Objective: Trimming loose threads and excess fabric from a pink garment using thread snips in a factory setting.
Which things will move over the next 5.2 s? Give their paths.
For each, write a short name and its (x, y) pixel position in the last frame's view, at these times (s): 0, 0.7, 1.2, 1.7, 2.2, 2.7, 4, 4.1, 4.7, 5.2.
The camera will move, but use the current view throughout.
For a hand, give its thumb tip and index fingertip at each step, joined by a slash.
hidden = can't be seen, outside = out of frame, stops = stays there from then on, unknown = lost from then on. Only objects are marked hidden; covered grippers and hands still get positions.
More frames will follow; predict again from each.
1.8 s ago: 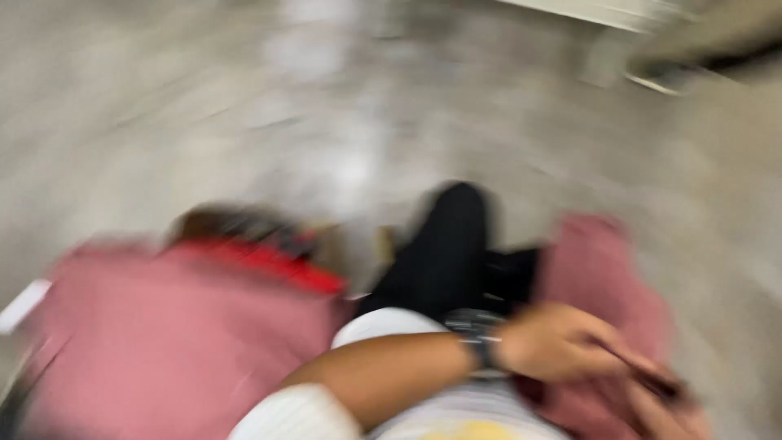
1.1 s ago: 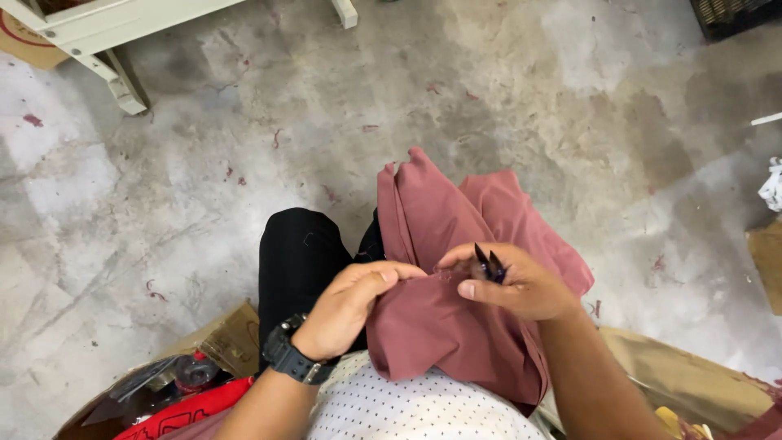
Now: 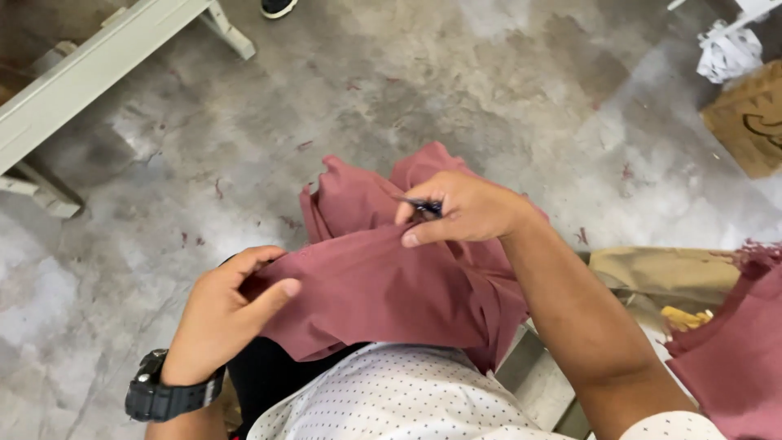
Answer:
pink garment: (403, 266) (419, 259) (414, 259) (413, 257) (417, 264) (413, 262) (430, 291) (422, 290) (422, 269) (426, 249)
blue-handled thread snips: (424, 208) (508, 303) (506, 319) (537, 301) (548, 291) (553, 288) (622, 233) (611, 226) (595, 228) (602, 206)
left hand: (293, 286)/(287, 256) (300, 306)/(308, 294) (291, 308)/(303, 283) (286, 305)/(299, 284) (218, 267)/(303, 265) (196, 271)/(297, 264) unknown
right hand: (404, 243)/(400, 233) (470, 346)/(494, 316) (487, 323)/(491, 328) (512, 303)/(509, 298) (522, 297)/(519, 288) (527, 293)/(523, 285) (604, 207)/(593, 209) (600, 207)/(585, 203) (581, 218)/(564, 209) (585, 203)/(577, 200)

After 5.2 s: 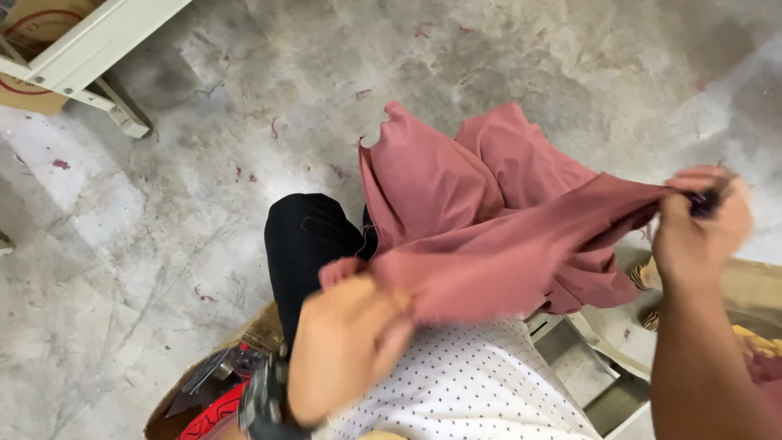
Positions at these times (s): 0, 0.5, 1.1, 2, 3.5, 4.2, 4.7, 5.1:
pink garment: (489, 218) (481, 210) (491, 184) (476, 184) (473, 180) stops
blue-handled thread snips: (705, 200) (604, 188) (461, 226) (448, 234) (446, 230) (444, 229) (444, 224) (441, 230)
left hand: (402, 309)/(413, 302) (393, 285)/(403, 279) (381, 253)/(403, 250) (407, 230)/(414, 220) stops
right hand: (682, 194)/(674, 189) (589, 195)/(593, 189) (430, 248)/(422, 241) (439, 239)/(434, 208) (429, 234)/(428, 206) (432, 233)/(432, 209) (425, 232)/(425, 203) (421, 236)/(421, 208)

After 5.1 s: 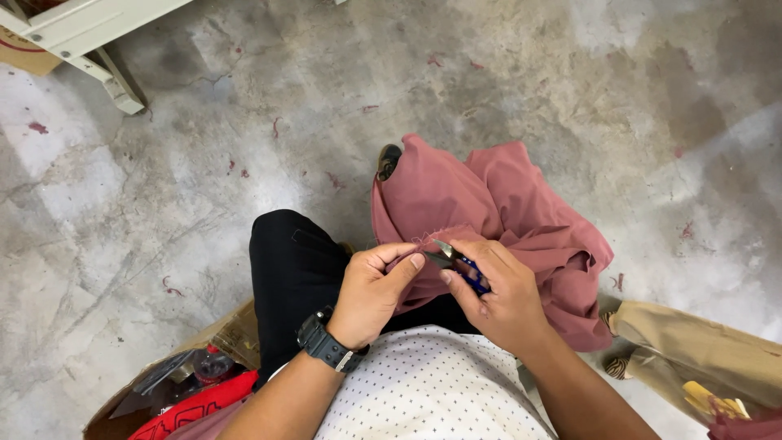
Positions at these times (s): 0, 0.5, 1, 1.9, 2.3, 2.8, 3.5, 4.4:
blue-handled thread snips: (459, 265) (458, 265) (456, 265) (459, 261) (459, 260) (459, 259) (462, 256) (474, 255)
right hand: (438, 268)/(443, 240) (438, 275)/(443, 246) (435, 273)/(442, 243) (437, 268)/(442, 239) (438, 268)/(441, 239) (435, 265)/(441, 239) (442, 263)/(448, 236) (459, 265)/(467, 234)

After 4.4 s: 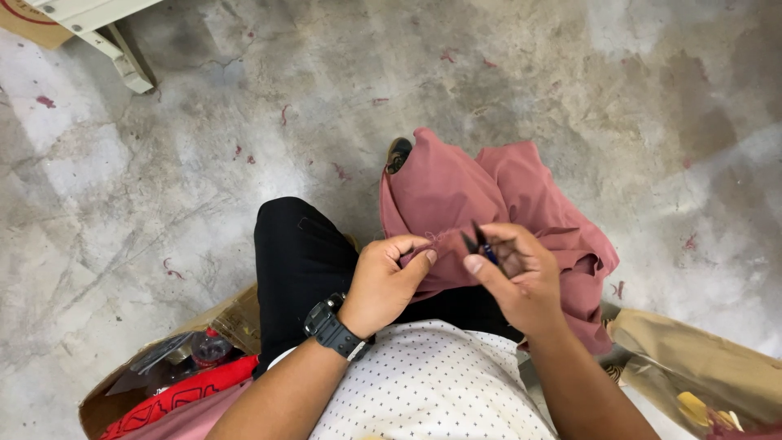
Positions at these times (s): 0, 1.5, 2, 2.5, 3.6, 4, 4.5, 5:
pink garment: (494, 215) (473, 208) (475, 207) (486, 223) (487, 218) (491, 223) (501, 219) (504, 227)
blue-handled thread snips: (484, 249) (493, 223) (525, 239) (546, 219) (428, 259) (463, 251) (453, 265) (447, 264)
left hand: (430, 253)/(440, 248) (435, 260)/(438, 264) (437, 260)/(435, 268) (439, 274)/(433, 279) (385, 274)/(395, 271) (375, 276)/(381, 270) (409, 254)/(419, 246) (404, 256)/(416, 239)
right hand: (469, 259)/(478, 228) (494, 231)/(496, 211) (499, 225)/(501, 233) (538, 233)/(525, 222) (402, 284)/(392, 263) (429, 265)/(426, 270) (440, 272)/(439, 228) (432, 269)/(432, 236)

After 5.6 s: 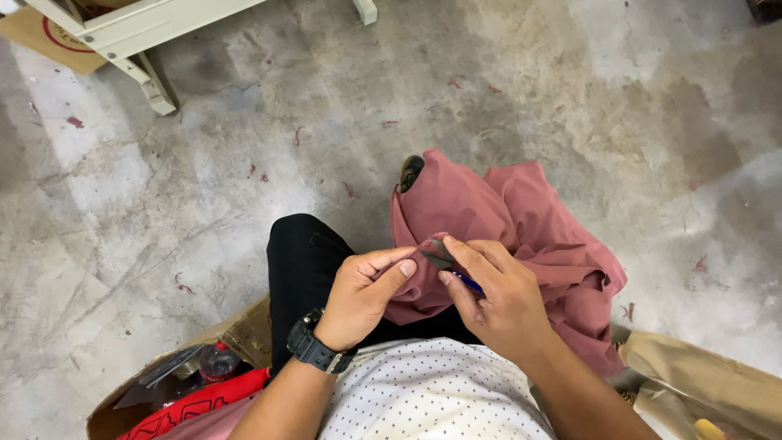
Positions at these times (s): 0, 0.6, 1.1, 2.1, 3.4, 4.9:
right hand: (443, 272)/(442, 244) (433, 272)/(437, 239) (427, 270)/(436, 238) (424, 275)/(434, 246) (448, 275)/(448, 248) (432, 276)/(441, 243)

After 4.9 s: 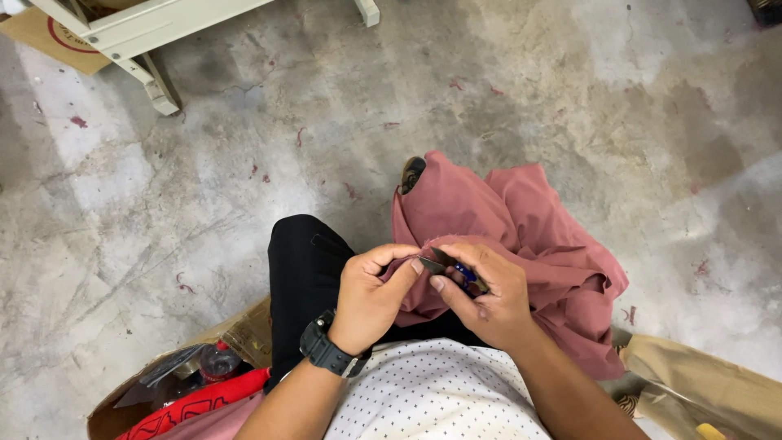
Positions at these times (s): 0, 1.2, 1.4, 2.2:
pink garment: (505, 235) (496, 215) (502, 226) (500, 225)
blue-handled thread snips: (456, 270) (492, 257) (470, 269) (438, 267)
right hand: (431, 274)/(440, 242) (456, 259)/(467, 229) (443, 254)/(435, 249) (428, 262)/(434, 254)

